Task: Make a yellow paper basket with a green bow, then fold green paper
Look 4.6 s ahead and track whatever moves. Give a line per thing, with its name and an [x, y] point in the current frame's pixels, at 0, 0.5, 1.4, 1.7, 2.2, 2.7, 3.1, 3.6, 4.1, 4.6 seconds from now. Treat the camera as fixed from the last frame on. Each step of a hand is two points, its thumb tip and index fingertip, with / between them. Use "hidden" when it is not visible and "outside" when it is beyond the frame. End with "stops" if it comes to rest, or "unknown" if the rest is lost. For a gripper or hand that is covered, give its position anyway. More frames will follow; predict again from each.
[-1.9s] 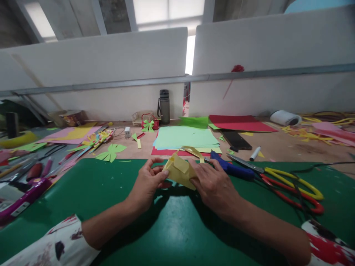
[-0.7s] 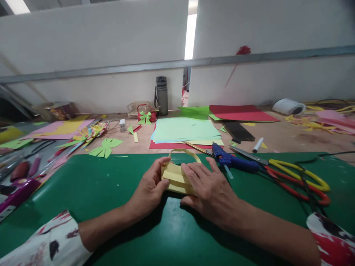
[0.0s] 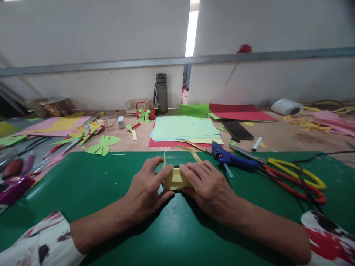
yellow paper basket: [177, 178] [179, 180] [186, 186] [186, 180] [188, 185] [188, 184] [188, 183] [192, 188] [193, 190] [190, 195]
left hand: [170, 189]/[172, 168] [176, 186]/[178, 172] [180, 207]/[188, 190] [200, 223]/[191, 184] [199, 223]/[195, 187] [199, 227]/[194, 190] [193, 216]/[194, 189] [187, 200]/[196, 184] [187, 199]/[197, 177] [183, 193]/[195, 176]
right hand: [183, 183]/[180, 168] [185, 187]/[180, 172] [203, 207]/[188, 191] [207, 207]/[191, 191] [227, 197]/[219, 196] [215, 191]/[214, 195] [217, 194]/[212, 195] [210, 187]/[210, 183] [210, 187]/[203, 183] [219, 189]/[214, 182]

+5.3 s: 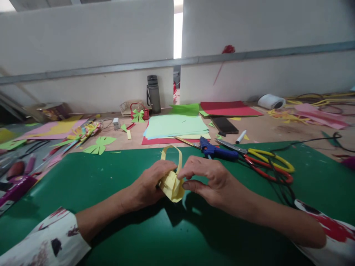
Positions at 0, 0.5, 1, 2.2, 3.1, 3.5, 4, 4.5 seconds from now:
yellow paper basket: [171, 184] [169, 194] [167, 189] [183, 160] [176, 160] [173, 168] [164, 172] [161, 171]
white marker pen: [241, 137] [241, 137] [241, 137] hidden [248, 137] [235, 138] [201, 139] [197, 152]
left hand: [173, 186]/[178, 170] [173, 198]/[180, 180] [171, 223]/[178, 179] [192, 182]/[186, 160] [188, 182]/[183, 156] [182, 188]/[181, 157] [171, 191]/[175, 160] [167, 183]/[175, 161]
right hand: [184, 182]/[178, 186] [182, 195]/[180, 200] [180, 185]/[186, 189] [236, 128]/[234, 131] [241, 119]/[242, 115] unknown

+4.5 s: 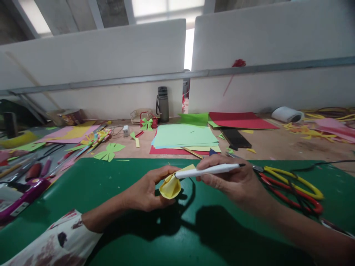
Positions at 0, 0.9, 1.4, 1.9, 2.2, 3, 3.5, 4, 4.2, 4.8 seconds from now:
yellow paper basket: [170, 186] [168, 190] [167, 186] [168, 194] [168, 192] [169, 191] [171, 196] [172, 193] [173, 195] [175, 195]
white marker pen: [209, 170] [204, 170] [207, 194] [202, 172] [215, 180] [191, 182] [191, 185] [187, 189] [189, 192] [190, 194]
left hand: [175, 200]/[184, 177] [171, 205]/[187, 184] [173, 207]/[184, 180] [182, 215]/[188, 188] [180, 212]/[186, 185] [179, 207]/[185, 184] [185, 219]/[186, 190] [189, 211]/[183, 186] [190, 216]/[185, 190] [189, 212]/[187, 188]
right hand: [198, 175]/[198, 173] [196, 178]/[195, 177] [206, 194]/[190, 197] [197, 173]/[195, 176] [204, 182]/[203, 183] [209, 177]/[196, 173] [198, 183]/[190, 179] [198, 184]/[192, 183] [201, 181]/[191, 186] [205, 190]/[198, 195]

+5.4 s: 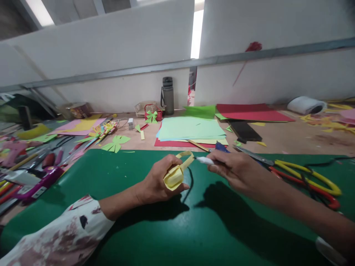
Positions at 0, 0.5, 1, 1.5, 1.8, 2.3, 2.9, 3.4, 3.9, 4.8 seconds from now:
yellow paper basket: [174, 177] [174, 179] [173, 177] [174, 178] [174, 180] [178, 184] [178, 184] [180, 182] [185, 182] [188, 184]
white marker pen: [207, 160] [218, 163] [221, 177] [210, 166] [212, 168] [203, 170] [204, 173] [204, 170] [207, 169] [210, 169]
left hand: [190, 189]/[181, 170] [189, 191]/[182, 169] [190, 190]/[181, 168] [192, 194]/[183, 169] [192, 195]/[183, 171] [192, 195]/[192, 176] [193, 193]/[190, 177] [191, 216]/[194, 172] [184, 199]/[199, 170] [185, 199]/[199, 172]
right hand: [207, 164]/[212, 172] [209, 163]/[210, 167] [208, 178]/[209, 176] [204, 166]/[206, 168] [202, 170]/[206, 173] [189, 175]/[191, 179] [188, 176]/[192, 180] [192, 169]/[193, 176] [194, 168]/[197, 177] [200, 163]/[201, 178]

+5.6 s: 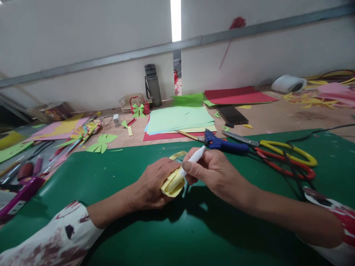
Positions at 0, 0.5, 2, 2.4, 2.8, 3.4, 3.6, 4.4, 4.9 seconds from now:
yellow paper basket: [172, 183] [170, 181] [159, 159] [156, 160] [162, 157] [166, 152] [173, 144] [168, 162] [158, 161]
white marker pen: [192, 161] [195, 157] [193, 190] stops
left hand: [178, 188]/[184, 178] [176, 187]/[181, 172] [166, 159]/[170, 150] [168, 157]/[172, 145] [177, 159]/[182, 144] [180, 169]/[192, 153] [161, 165]/[138, 130] [169, 187]/[151, 141] [169, 183]/[147, 135]
right hand: [179, 163]/[186, 173] [185, 155]/[195, 169] [184, 157]/[181, 153] [176, 164]/[185, 159] [172, 167]/[177, 144] [179, 157]/[182, 148] [187, 148]/[189, 139] [178, 162]/[181, 159] [179, 163]/[177, 146]

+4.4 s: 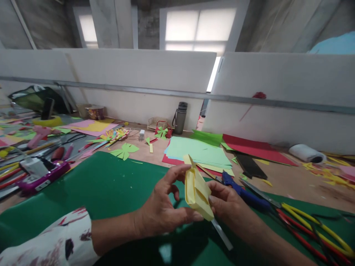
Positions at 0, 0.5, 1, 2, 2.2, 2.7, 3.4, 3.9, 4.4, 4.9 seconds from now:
yellow paper basket: [197, 192] [192, 188] [204, 197] [201, 196] [201, 197] [203, 195] [189, 186] [194, 200] [196, 201] [191, 187]
left hand: [199, 217]/[191, 169] [198, 213]/[188, 163] [210, 223]/[200, 173] [192, 189]/[193, 190] [197, 197]/[191, 189] [204, 204]/[202, 184] [205, 207]/[196, 180] [196, 205]/[201, 192] [200, 210]/[201, 192] [194, 177]/[193, 175]
right hand: [206, 196]/[204, 194] [203, 197]/[201, 180] [202, 210]/[203, 176] [202, 205]/[197, 179] [200, 201]/[198, 179] [200, 201]/[200, 178] [201, 206]/[203, 178] [199, 199]/[203, 200] [199, 195]/[204, 200] [197, 207]/[199, 183]

